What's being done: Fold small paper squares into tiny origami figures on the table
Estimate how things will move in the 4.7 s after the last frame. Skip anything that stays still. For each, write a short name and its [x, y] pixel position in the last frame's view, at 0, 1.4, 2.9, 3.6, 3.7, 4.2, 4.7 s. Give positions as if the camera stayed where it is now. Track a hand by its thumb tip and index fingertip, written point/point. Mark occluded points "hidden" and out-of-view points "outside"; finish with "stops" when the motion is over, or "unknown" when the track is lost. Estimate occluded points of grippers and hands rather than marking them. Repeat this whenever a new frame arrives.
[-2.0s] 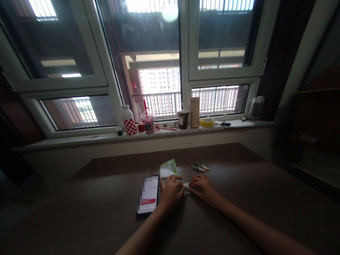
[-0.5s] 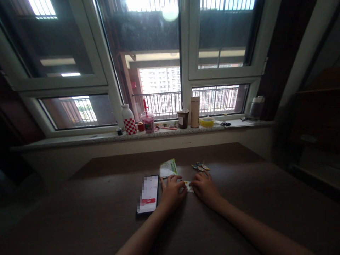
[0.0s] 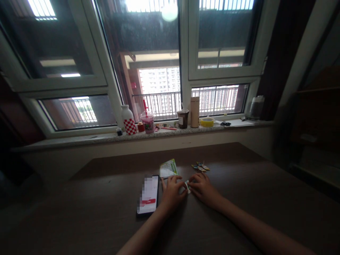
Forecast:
left hand: [186, 191]/[187, 189] [187, 191]/[186, 187] [185, 186]/[187, 186] [186, 185]/[186, 186] [186, 186]/[186, 186] [187, 186]/[186, 183] [186, 188]/[184, 178]

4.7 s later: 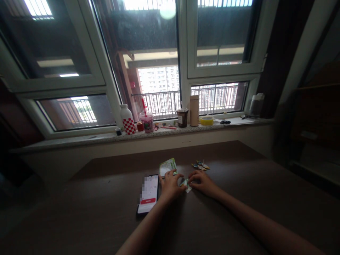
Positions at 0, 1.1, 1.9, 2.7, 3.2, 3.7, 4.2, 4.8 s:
left hand: [186, 187]/[184, 177] [185, 186]/[189, 185] [187, 185]/[188, 184] [187, 186]/[187, 186] [187, 187]/[187, 186] [187, 187]/[187, 187] [187, 187]/[188, 186] [188, 188]/[191, 186]
right hand: [189, 184]/[188, 184] [191, 189]/[190, 183] [190, 184]/[190, 182] [190, 183]/[190, 180] [193, 188]/[193, 190] [192, 185]/[191, 186] stops

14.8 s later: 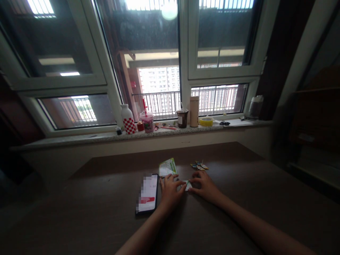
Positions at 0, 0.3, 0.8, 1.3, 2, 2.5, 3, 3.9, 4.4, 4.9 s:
left hand: [185, 186]/[186, 185] [187, 187]/[186, 183] [184, 183]/[186, 183] [183, 184]/[183, 178] [186, 188]/[186, 186] [186, 188]/[187, 182] [186, 188]/[187, 179] [186, 188]/[188, 180] [188, 190]/[188, 181] [187, 191]/[185, 184]
right hand: [189, 190]/[189, 183] [190, 185]/[189, 182] [190, 182]/[188, 182] [193, 176]/[193, 180] [191, 185]/[188, 183] [190, 186]/[190, 185] [190, 186]/[191, 186] [195, 187]/[190, 181] [190, 184]/[189, 182] [189, 184]/[190, 183]

